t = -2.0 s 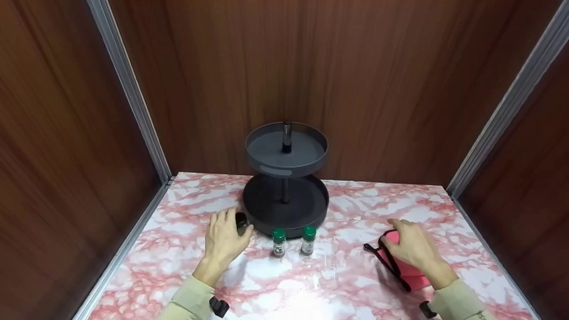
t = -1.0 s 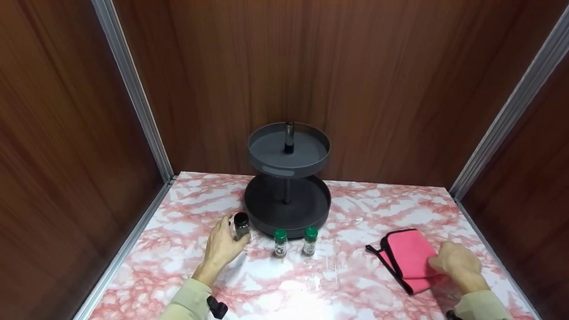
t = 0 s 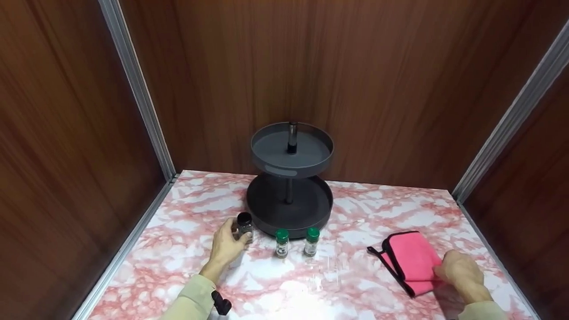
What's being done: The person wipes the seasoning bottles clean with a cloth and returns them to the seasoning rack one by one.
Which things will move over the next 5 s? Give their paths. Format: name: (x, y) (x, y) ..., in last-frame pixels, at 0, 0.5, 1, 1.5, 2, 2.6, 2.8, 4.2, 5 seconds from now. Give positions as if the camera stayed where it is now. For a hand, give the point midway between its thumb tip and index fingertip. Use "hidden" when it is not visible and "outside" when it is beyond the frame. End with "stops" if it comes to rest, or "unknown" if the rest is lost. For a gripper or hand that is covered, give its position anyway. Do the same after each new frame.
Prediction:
black-capped seasoning bottle: (244, 227) (248, 226) (246, 224) (249, 223) (265, 221) (285, 224) (296, 227) (320, 238) (323, 241)
pink cloth with black trim: (413, 261) (413, 260) (413, 257) (410, 247) (402, 238) (380, 228) (372, 230) (348, 241) (352, 251)
left hand: (250, 225) (253, 225) (253, 223) (257, 220) (272, 217) (293, 222) (304, 226) (328, 235) (331, 238)
right hand: (445, 269) (445, 260) (442, 245) (434, 232) (419, 224) (399, 212) (391, 212) (351, 235) (351, 228)

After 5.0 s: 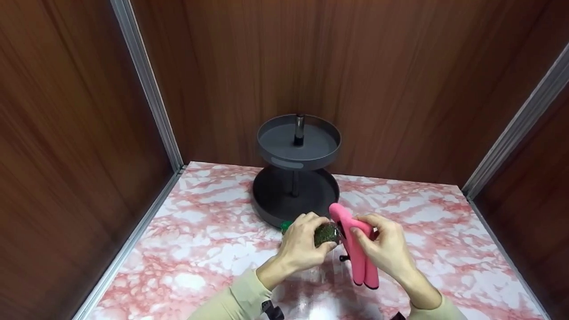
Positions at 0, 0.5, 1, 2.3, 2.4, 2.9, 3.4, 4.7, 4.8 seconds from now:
pink cloth with black trim: (357, 244) (356, 240) (355, 239) (358, 243) (357, 244) (354, 245) (352, 260) (355, 251) (355, 252)
right hand: (357, 222) (359, 219) (359, 227) (369, 220) (367, 220) (360, 223) (357, 233) (362, 225) (362, 226)

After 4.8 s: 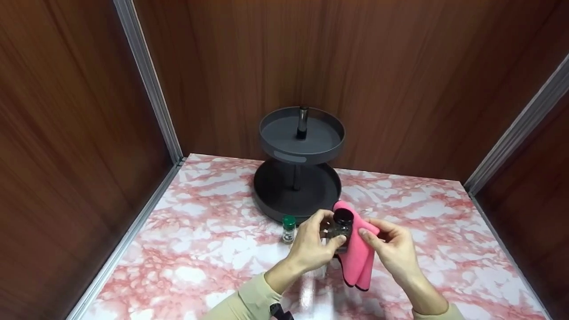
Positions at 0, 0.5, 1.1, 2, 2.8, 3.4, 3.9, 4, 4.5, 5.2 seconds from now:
black-capped seasoning bottle: (340, 228) (343, 229) (342, 230) (342, 230) (339, 227) (331, 233) (320, 245) (317, 248) (313, 253) (308, 254)
pink cloth with black trim: (358, 248) (357, 260) (358, 258) (359, 254) (355, 265) (362, 257) (365, 256) stops
left hand: (345, 226) (347, 224) (346, 226) (347, 226) (344, 223) (335, 232) (324, 243) (322, 245) (318, 252) (312, 251)
right hand: (365, 222) (361, 231) (366, 226) (364, 228) (361, 236) (374, 233) (378, 233) stops

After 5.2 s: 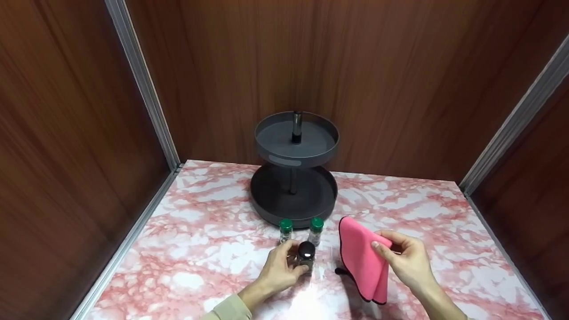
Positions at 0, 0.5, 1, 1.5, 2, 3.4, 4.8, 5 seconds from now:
black-capped seasoning bottle: (305, 257) (306, 257) (306, 256) (305, 257) (305, 255) (335, 249) (332, 238) (333, 241)
pink cloth with black trim: (365, 258) (362, 258) (363, 257) (361, 258) (361, 259) (356, 258) (349, 270) (353, 265)
left hand: (310, 254) (316, 254) (314, 253) (311, 253) (311, 251) (342, 244) (339, 233) (340, 236)
right hand: (377, 235) (374, 235) (375, 234) (374, 235) (372, 236) (359, 233) (355, 240) (358, 237)

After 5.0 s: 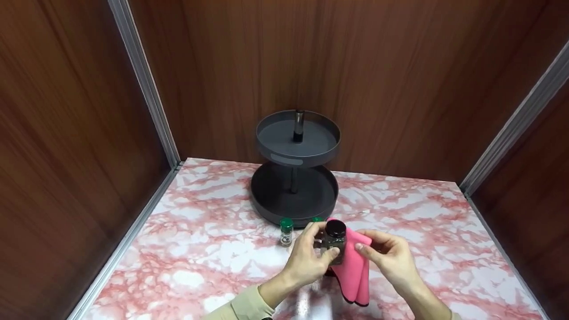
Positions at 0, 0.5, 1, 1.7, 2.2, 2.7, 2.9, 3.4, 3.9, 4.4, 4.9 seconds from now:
black-capped seasoning bottle: (334, 241) (335, 243) (335, 240) (335, 244) (336, 244) (334, 238) (334, 238) (326, 240) (320, 245) (310, 253) (306, 256)
pink cloth with black trim: (354, 265) (356, 258) (351, 271) (355, 263) (354, 266) (349, 278) (349, 279) (352, 272) (357, 266) stops
left hand: (341, 236) (343, 237) (343, 234) (343, 238) (343, 238) (342, 232) (341, 232) (335, 235) (328, 240) (317, 249) (313, 252)
right hand: (359, 236) (359, 236) (355, 244) (362, 237) (359, 240) (355, 251) (355, 252) (362, 248) (370, 245) stops

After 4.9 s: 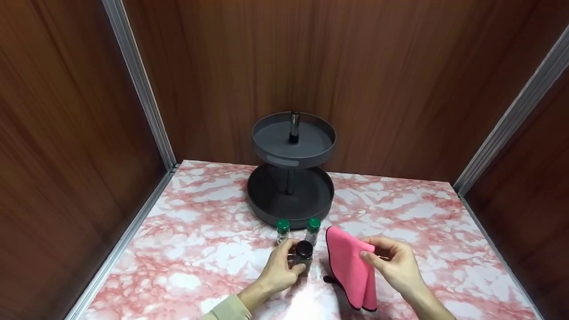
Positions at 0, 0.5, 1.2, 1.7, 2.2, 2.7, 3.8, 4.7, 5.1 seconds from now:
black-capped seasoning bottle: (302, 257) (300, 254) (300, 252) (301, 254) (300, 253) (308, 247) (326, 246) (324, 237) (325, 239)
pink cloth with black trim: (351, 267) (351, 267) (349, 268) (350, 268) (349, 268) (349, 266) (345, 260) (338, 271) (338, 273)
left hand: (309, 253) (306, 250) (308, 249) (308, 250) (306, 248) (314, 241) (333, 237) (330, 228) (331, 230)
right hand: (363, 244) (362, 245) (362, 245) (362, 245) (361, 245) (362, 242) (348, 235) (345, 244) (345, 244)

